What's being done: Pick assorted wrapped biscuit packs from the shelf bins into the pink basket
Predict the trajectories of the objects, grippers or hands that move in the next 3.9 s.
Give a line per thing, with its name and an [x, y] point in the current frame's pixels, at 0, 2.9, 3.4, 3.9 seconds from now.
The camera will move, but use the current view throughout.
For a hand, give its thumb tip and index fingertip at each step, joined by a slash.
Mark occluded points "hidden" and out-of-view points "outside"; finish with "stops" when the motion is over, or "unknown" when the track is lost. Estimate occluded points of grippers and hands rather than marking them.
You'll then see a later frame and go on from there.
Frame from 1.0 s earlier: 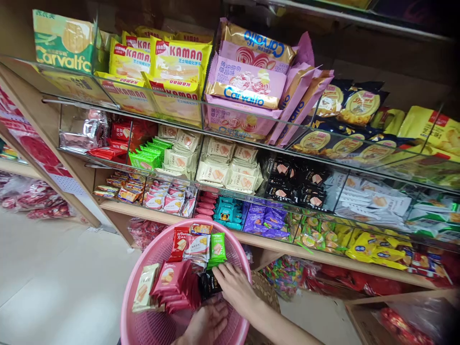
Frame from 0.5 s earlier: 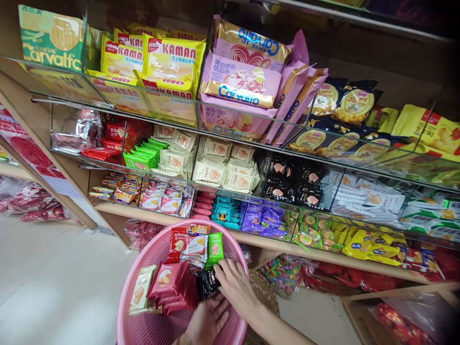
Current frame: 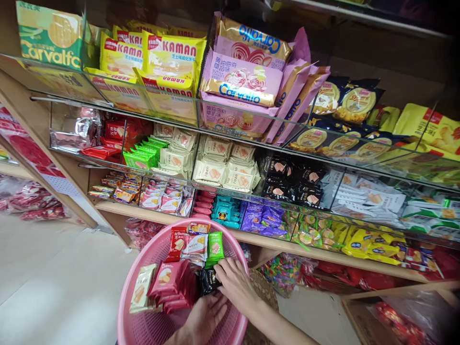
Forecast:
stack of black biscuit packs: [312, 198] [325, 193] [226, 275] [214, 276]
right hand: [220, 288]/[215, 271] [326, 192]/[333, 178] [232, 284]/[231, 272] [211, 291]/[213, 273]

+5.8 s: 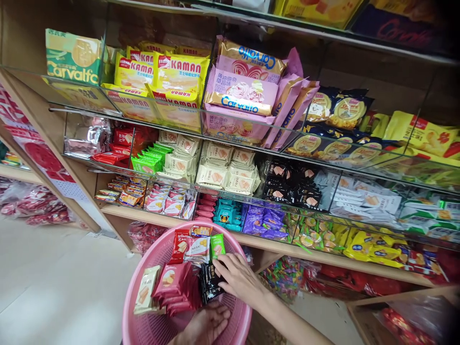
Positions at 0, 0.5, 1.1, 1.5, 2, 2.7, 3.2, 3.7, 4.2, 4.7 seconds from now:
stack of black biscuit packs: [218, 277] [217, 276] [216, 274] [219, 277] [221, 277] [221, 277] [226, 277] [227, 279] stops
left hand: [223, 315]/[221, 301] [221, 294]/[225, 290] [218, 291]/[225, 289] [220, 291]/[226, 294] [219, 293]/[228, 295] [229, 313]/[233, 313] [210, 284]/[222, 268] [211, 282]/[222, 267] [213, 287]/[220, 267] [215, 280]/[223, 265]
right hand: [221, 286]/[213, 263] [220, 288]/[211, 263] [222, 280]/[211, 261] [227, 291]/[217, 269] [227, 314]/[223, 316] [227, 302]/[223, 303] [222, 312]/[217, 312] [215, 316]/[212, 310] [219, 312]/[216, 313] [216, 317]/[215, 313]

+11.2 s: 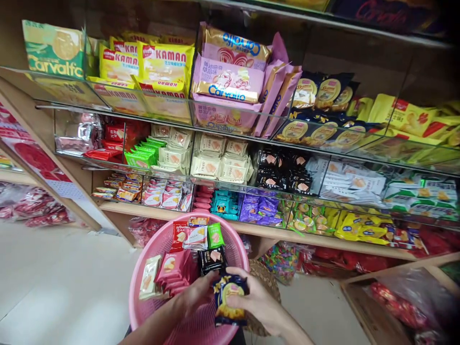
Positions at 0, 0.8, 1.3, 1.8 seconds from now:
bunch of navy and gold cookie packs: [231, 299] [217, 298] stops
left hand: [218, 270]/[225, 278] [216, 287]/[223, 289] unknown
right hand: [229, 301]/[228, 268] [214, 307]/[213, 275] [213, 277]/[213, 274] [212, 278]/[213, 275]

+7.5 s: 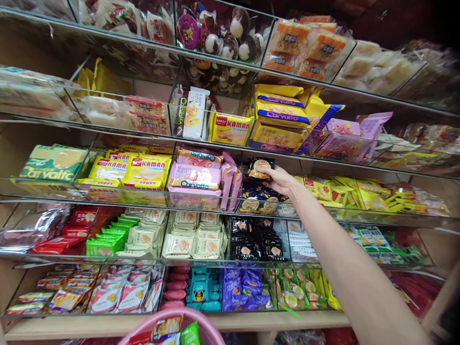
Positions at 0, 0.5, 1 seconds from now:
bunch of navy and gold cookie packs: [261, 169] [276, 176] outside
right hand: [255, 169]/[259, 164] [277, 176]/[274, 172] outside

